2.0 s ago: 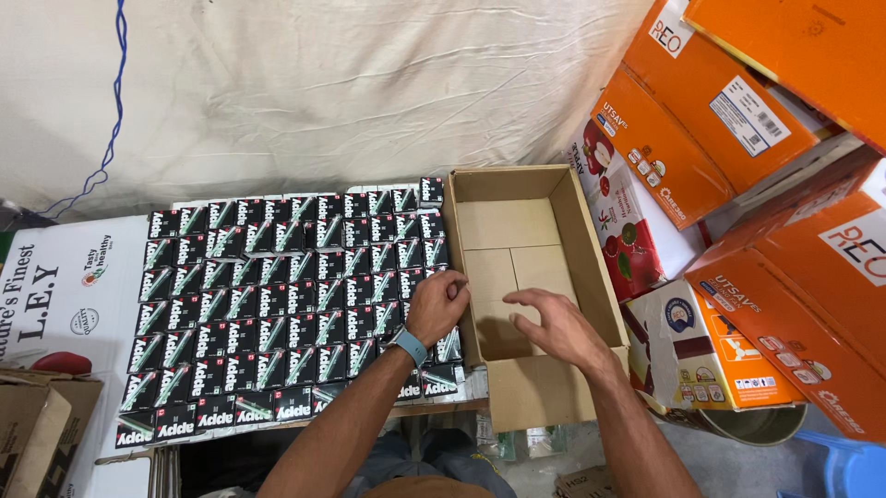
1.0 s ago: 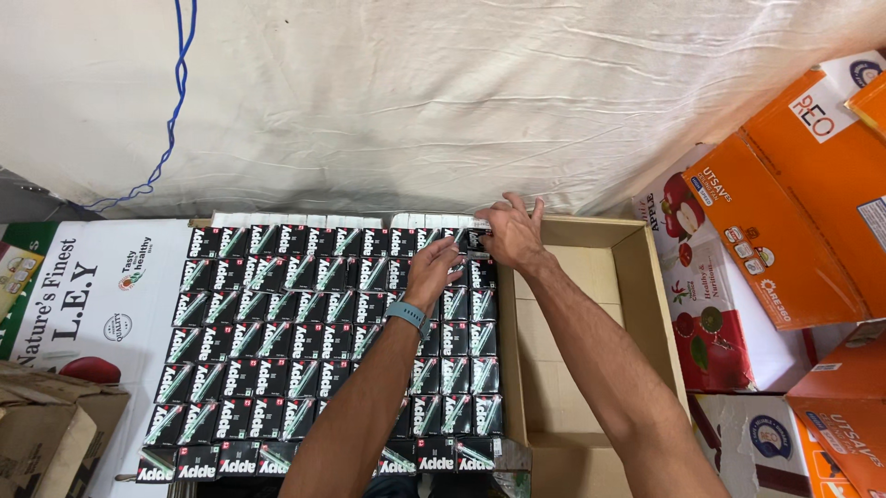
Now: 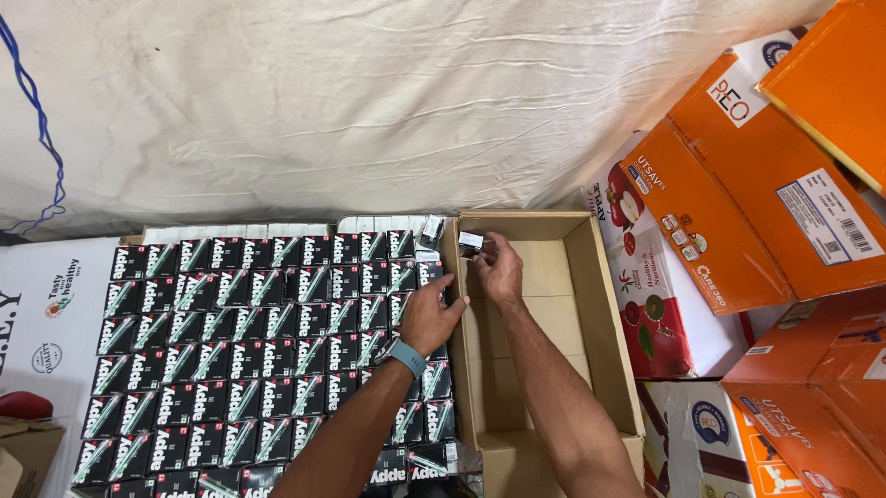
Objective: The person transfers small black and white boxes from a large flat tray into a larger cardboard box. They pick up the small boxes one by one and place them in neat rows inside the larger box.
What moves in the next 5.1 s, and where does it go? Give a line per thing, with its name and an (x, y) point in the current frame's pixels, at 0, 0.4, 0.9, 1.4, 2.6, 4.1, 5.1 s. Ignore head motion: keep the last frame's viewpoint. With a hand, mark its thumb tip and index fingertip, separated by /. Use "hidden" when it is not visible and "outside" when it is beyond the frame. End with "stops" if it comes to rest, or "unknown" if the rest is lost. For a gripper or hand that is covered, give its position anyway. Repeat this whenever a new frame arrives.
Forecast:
small black Appy juice carton: (429, 274) (429, 274) (429, 274) (429, 274) (426, 283) (493, 258) (488, 256)
left hand: (465, 301)/(451, 279) (461, 303)/(451, 279) (476, 338)/(469, 292) (465, 361)/(464, 317) (407, 314)/(402, 279) (459, 315)/(449, 279) (457, 316)/(448, 278)
right hand: (478, 261)/(486, 232) (472, 261)/(473, 246) (554, 280)/(554, 257) (592, 319)/(590, 285) (424, 288)/(417, 269) (498, 270)/(502, 246) (510, 279)/(509, 255)

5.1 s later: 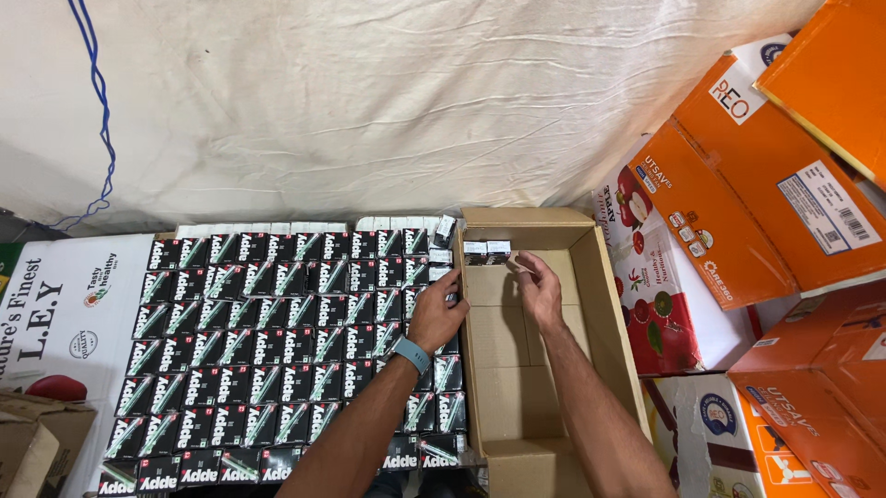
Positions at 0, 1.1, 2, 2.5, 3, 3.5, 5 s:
small black Appy juice carton: hidden (441, 307) (530, 266) (523, 255) stops
left hand: (468, 303)/(460, 269) (433, 342)/(427, 307) (474, 312)/(460, 275) (474, 313)/(462, 276) (474, 314)/(463, 276) (461, 309)/(444, 275) (446, 343)/(440, 314)
right hand: (519, 272)/(518, 250) (447, 318)/(440, 286) (541, 277)/(534, 254) (526, 267)/(535, 253) (523, 262)/(526, 256) (535, 286)/(550, 263) (464, 345)/(472, 303)

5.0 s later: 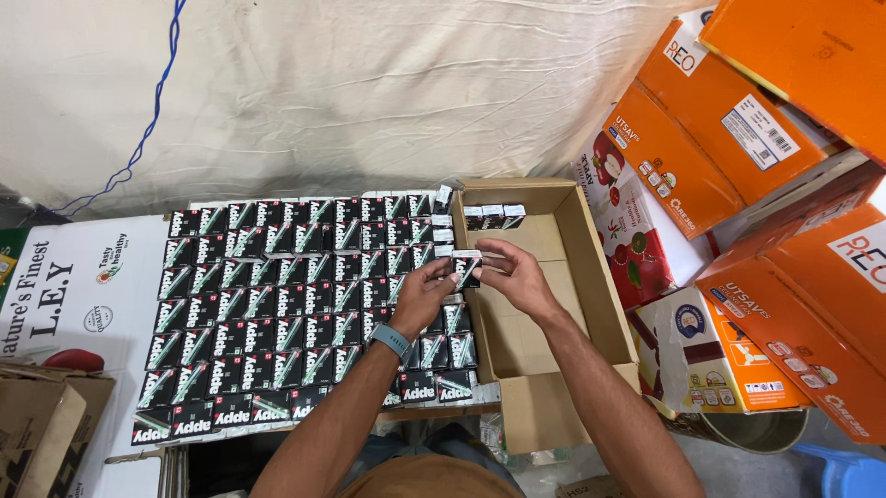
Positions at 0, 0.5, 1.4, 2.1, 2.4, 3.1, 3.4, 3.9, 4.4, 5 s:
small black Appy juice carton: (465, 268) (535, 239) (532, 216) stops
small black Appy juice carton: (457, 318) (457, 318) (457, 318) (457, 318) (457, 318) (457, 318) (462, 316) (482, 273) (550, 234) (552, 225)
left hand: (458, 278)/(449, 257) (483, 266)/(468, 234) (482, 270)/(467, 235) (486, 269)/(468, 237) (446, 278)/(451, 260) (449, 338)/(443, 308) (451, 332)/(448, 303) (478, 287)/(472, 258) (532, 256)/(523, 231) (529, 251)/(525, 237)
right hand: (474, 277)/(478, 242) (541, 246)/(549, 223) (540, 220)/(548, 202) (548, 231)/(554, 209) (500, 253)/(494, 240) (458, 324)/(458, 308) (465, 327)/(461, 306) (492, 293)/(489, 252) (550, 247)/(565, 234) (550, 238)/(566, 230)

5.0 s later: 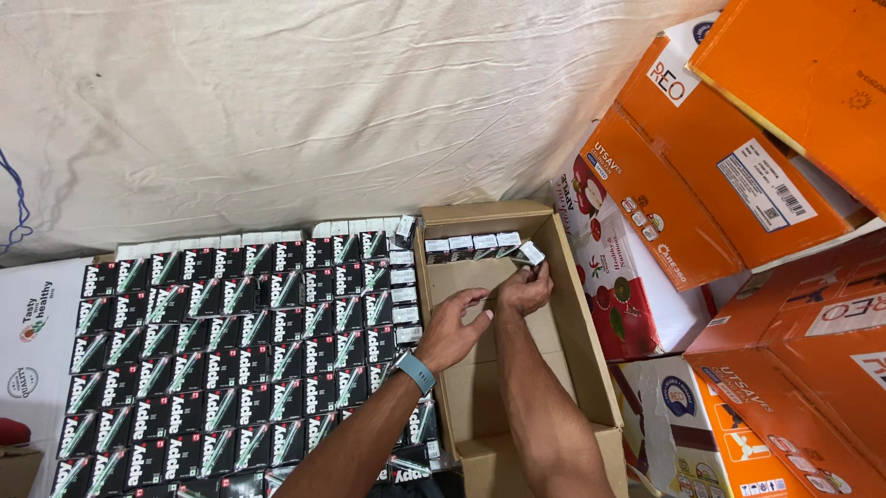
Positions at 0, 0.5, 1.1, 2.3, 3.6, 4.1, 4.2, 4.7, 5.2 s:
small black Appy juice carton: (408, 462) (408, 462) (408, 462) (408, 462) (410, 376) (461, 290) (462, 282) (439, 267) (437, 266)
left hand: (490, 313)/(488, 292) (490, 317)/(490, 298) (490, 322)/(493, 308) (380, 431)/(391, 411) (394, 440)/(381, 389) (422, 351)/(419, 310) (429, 348)/(422, 306) (432, 342)/(420, 295) (434, 343)/(421, 295)
right hand: (527, 269)/(544, 260) (539, 252)/(540, 253) (542, 247)/(531, 250) (401, 459)/(399, 441) (380, 426)/(420, 376) (457, 312)/(475, 285) (453, 300)/(473, 275) (433, 279)/(446, 259) (432, 280)/(452, 256)

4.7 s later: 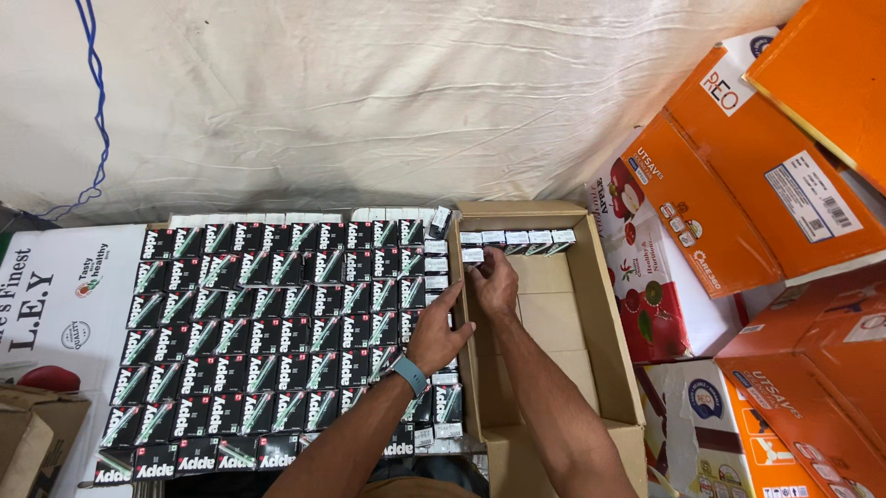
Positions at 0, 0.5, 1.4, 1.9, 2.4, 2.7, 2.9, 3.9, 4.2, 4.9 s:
small black Appy juice carton: (447, 403) (447, 403) (447, 403) (450, 401) (461, 360) (478, 328) (493, 313) (494, 256) stops
left hand: (472, 326)/(463, 280) (475, 326)/(464, 281) (427, 391)/(432, 387) (426, 438)/(433, 396) (446, 384)/(439, 354) (461, 349)/(458, 321) (480, 335)/(473, 310) (469, 324)/(466, 278) (471, 313)/(463, 268) (399, 247)/(396, 233)
right hand: (469, 269)/(483, 251) (470, 269)/(490, 248) (446, 404)/(454, 353) (452, 441)/(447, 396) (460, 408)/(466, 357) (479, 355)/(500, 314) (496, 329)/(507, 300) (493, 266)/(507, 247) (500, 242)/(504, 240) (429, 216)/(434, 209)

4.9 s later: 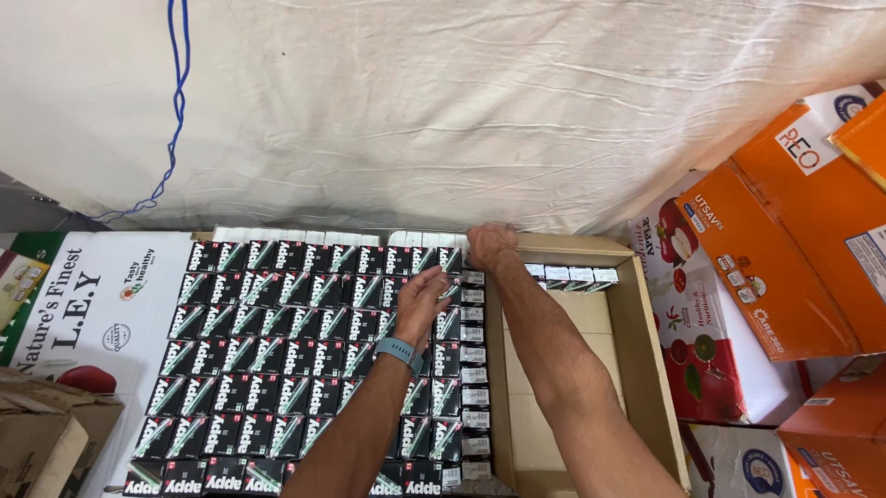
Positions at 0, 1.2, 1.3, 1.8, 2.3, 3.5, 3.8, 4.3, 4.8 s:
small black Appy juice carton: (473, 246) (579, 312) (575, 306) (560, 312) (566, 313) (558, 304) stops
left hand: (444, 283)/(439, 267) (514, 335)/(509, 305) (517, 350)/(505, 308) (513, 355)/(496, 311) (515, 356)/(497, 313) (447, 345)/(450, 314) (423, 438)/(431, 418) (423, 476)/(432, 444) (434, 475)/(439, 435)
right hand: (469, 247)/(474, 240) (569, 316)/(595, 302) (563, 307)/(587, 296) (562, 308)/(578, 319) (570, 316)/(586, 299) (496, 331)/(499, 305) (442, 440)/(429, 416) (450, 480)/(441, 426) (453, 484)/(431, 428)

